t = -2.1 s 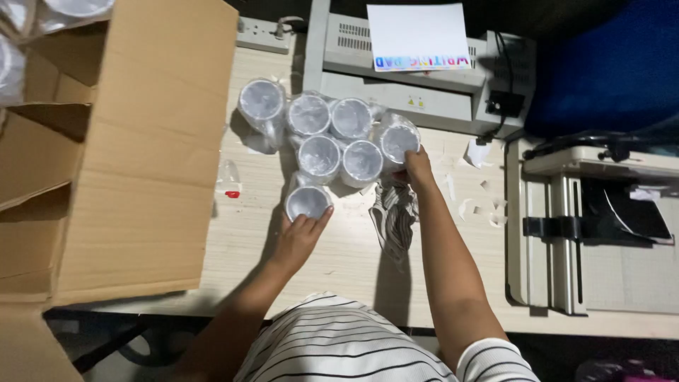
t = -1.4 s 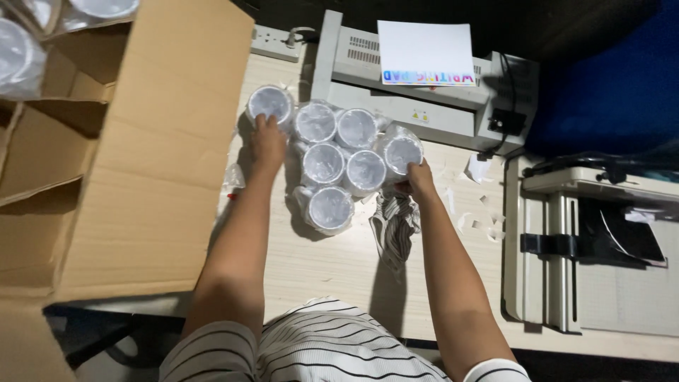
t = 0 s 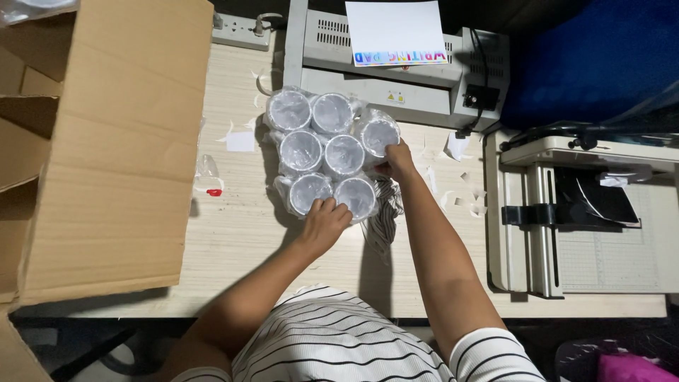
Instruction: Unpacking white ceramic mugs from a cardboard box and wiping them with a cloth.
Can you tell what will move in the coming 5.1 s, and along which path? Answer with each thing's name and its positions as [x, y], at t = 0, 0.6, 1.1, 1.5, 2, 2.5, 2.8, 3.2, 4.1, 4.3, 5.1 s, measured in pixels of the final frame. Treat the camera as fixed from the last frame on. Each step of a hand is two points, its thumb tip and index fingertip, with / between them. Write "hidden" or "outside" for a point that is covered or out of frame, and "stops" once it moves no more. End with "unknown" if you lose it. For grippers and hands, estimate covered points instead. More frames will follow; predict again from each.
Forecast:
white ceramic mug: [379, 138] [402, 148] [342, 156] [327, 162] [332, 162] [334, 164] [333, 162] [334, 163] [332, 163] [332, 163] [353, 170]
clear plastic bag: [376, 132] [398, 139] [329, 160] [314, 167] [321, 171] [313, 182] [313, 179] [318, 173] [318, 190] [318, 190] [313, 171]
left hand: [343, 219]/[346, 217] [354, 229]/[348, 201] [322, 168]/[306, 140] [322, 166]/[303, 147] [302, 166]/[305, 166] [287, 178]/[279, 151] [334, 183]/[329, 163] [315, 129]/[314, 124] [318, 207]/[320, 200] [319, 207]/[321, 200] [318, 186]/[300, 168]
right hand: [387, 149]/[383, 136] [412, 158]/[419, 140] [357, 156]/[354, 145] [344, 163]/[339, 158] [363, 152]/[345, 164] [371, 178]/[370, 158] [354, 152]/[354, 144] [346, 134]/[345, 137] [348, 196]/[350, 182] [369, 178]/[365, 168] [334, 198]/[380, 152]

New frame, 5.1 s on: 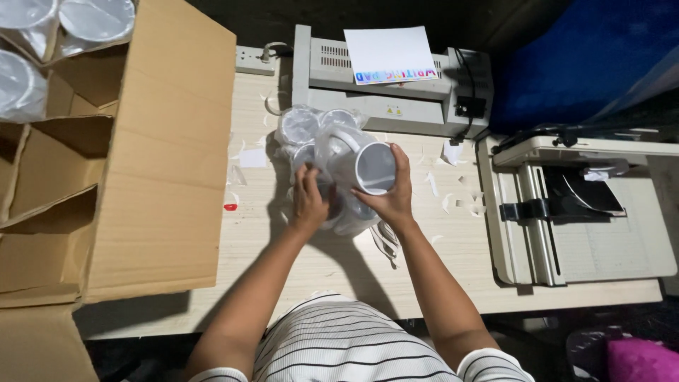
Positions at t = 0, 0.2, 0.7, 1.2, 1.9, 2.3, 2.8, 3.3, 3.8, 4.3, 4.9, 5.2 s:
white ceramic mug: [367, 167] [371, 166] [382, 169] [387, 186] [427, 154] [396, 151] [377, 155] [368, 150] [377, 150] [382, 158] [398, 148] [393, 152]
clear plastic bag: [337, 161] [343, 161] [336, 158] [367, 155] stops
striped cloth: [385, 239] [385, 239] [385, 239] [389, 234] [392, 230] [400, 222] [457, 187] [409, 154] [425, 171] [367, 217] [377, 206] [373, 210]
left hand: [333, 185]/[317, 169] [327, 176]/[328, 164] [309, 162]/[310, 152] [357, 166]/[388, 176] [440, 190]/[409, 125] [370, 135]/[386, 145] [343, 133]/[375, 139] [349, 142]/[369, 146] [361, 142]/[366, 147] [384, 157]/[362, 133] [334, 124]/[342, 106] [356, 134]/[360, 133]
right hand: [351, 193]/[392, 145] [354, 194]/[395, 146] [383, 189]/[426, 149] [366, 219]/[432, 188] [385, 219]/[398, 194] [415, 199]/[411, 199] [504, 161]/[498, 160] [364, 216]/[383, 176] [396, 205]/[391, 181] [368, 184]/[363, 164] [390, 165]/[388, 146] [379, 165]/[381, 140]

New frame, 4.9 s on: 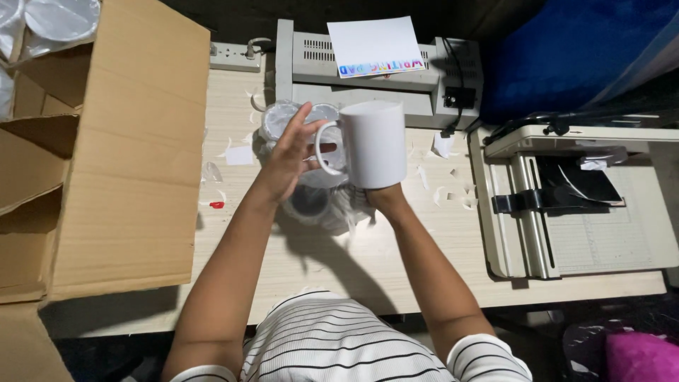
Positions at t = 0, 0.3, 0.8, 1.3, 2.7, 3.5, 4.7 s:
white ceramic mug: [372, 144] [368, 149] [354, 152] [336, 135] [319, 143] [336, 134] [324, 144]
striped cloth: [352, 205] [347, 208] [341, 215] [353, 187] [335, 221] [337, 201] [323, 212]
left hand: [294, 122]/[310, 105] [327, 132]/[334, 131] [363, 149]/[324, 121] [314, 119]/[326, 128] [294, 135]/[314, 144] [295, 133]/[307, 127] [302, 144]/[304, 121]
right hand: [362, 163]/[360, 143] [349, 163]/[351, 137] [336, 176]/[337, 147] [356, 150]/[339, 144] [305, 205]/[324, 166] [357, 167]/[328, 146] [347, 155]/[326, 138]

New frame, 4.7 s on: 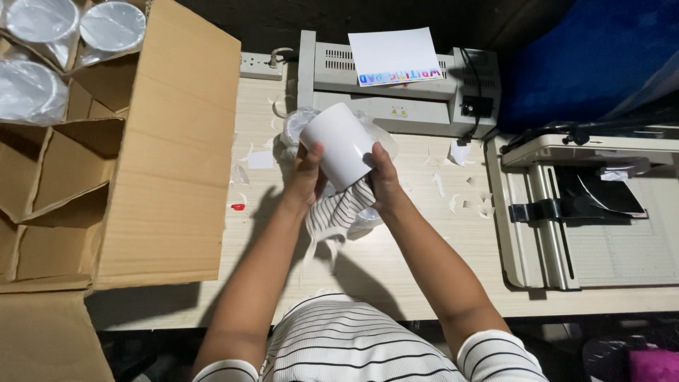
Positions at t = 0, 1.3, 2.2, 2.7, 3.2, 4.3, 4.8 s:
white ceramic mug: [341, 145] [348, 138] [343, 139] [357, 149] [348, 152] [373, 186] [344, 169]
striped cloth: [337, 212] [360, 192] [372, 107] [398, 186] [382, 166] [407, 209] [400, 186]
left hand: [320, 145]/[321, 123] [314, 151]/[334, 140] [349, 172]/[326, 130] [331, 174]/[341, 142] [323, 140]/[308, 135] [356, 180]/[332, 118] [355, 176]/[323, 132]
right hand: [363, 157]/[342, 140] [368, 136]/[357, 132] [380, 127]/[375, 108] [396, 121]/[372, 125] [386, 163]/[387, 139] [385, 136]/[372, 138] [386, 159]/[380, 148]

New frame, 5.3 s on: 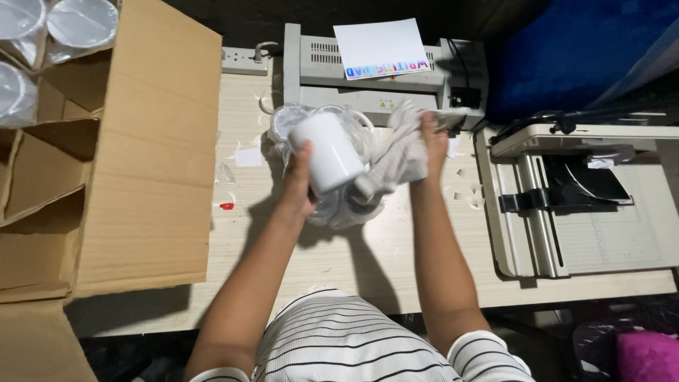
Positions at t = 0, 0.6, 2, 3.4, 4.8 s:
white ceramic mug: [328, 152] [339, 155] [335, 153] [374, 145] [388, 168]
striped cloth: [398, 154] [378, 127] [337, 214] [385, 188] [426, 186]
left hand: [312, 146]/[314, 133] [302, 134]/[342, 132] [320, 156]/[313, 137] [363, 174]/[362, 160] [360, 180]/[358, 186]
right hand: [426, 113]/[419, 116] [377, 136]/[362, 131] [390, 154]/[334, 145] [429, 138]/[394, 133] [407, 128]/[397, 128]

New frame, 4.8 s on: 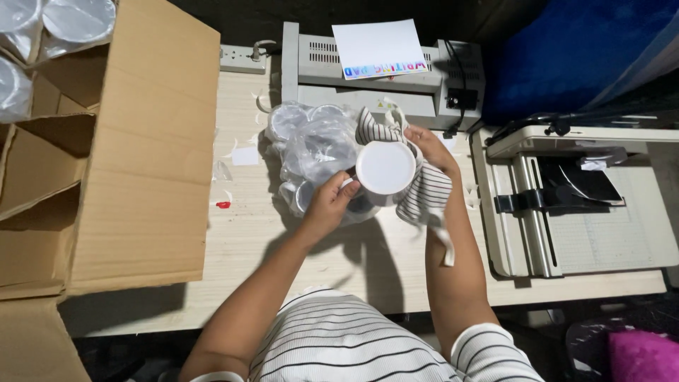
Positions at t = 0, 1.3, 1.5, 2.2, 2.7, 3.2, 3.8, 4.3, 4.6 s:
white ceramic mug: [385, 171] [355, 153] [356, 155] [367, 170] [347, 185] [354, 166] [334, 144] [341, 160] [334, 160]
clear plastic bag: [320, 149] [320, 149] [320, 149] [320, 149] [320, 149] [320, 149] [316, 171] [314, 158] [312, 159]
striped cloth: [422, 189] [368, 207] [356, 210] [390, 205] [407, 175] [388, 212] stops
left hand: [358, 183]/[355, 189] [319, 155]/[333, 160] [316, 157]/[328, 158] [367, 196]/[329, 155] [307, 185]/[343, 170] [325, 172]/[341, 151] [311, 159]/[310, 144] [300, 160]/[305, 144] [301, 160]/[309, 135]
right hand: [404, 132]/[393, 131] [348, 176]/[344, 151] [362, 163]/[349, 154] [404, 158]/[394, 161] [409, 166]/[410, 161] [370, 203]/[391, 133] [339, 190]/[359, 140] [356, 190]/[333, 141] [352, 191]/[315, 149]

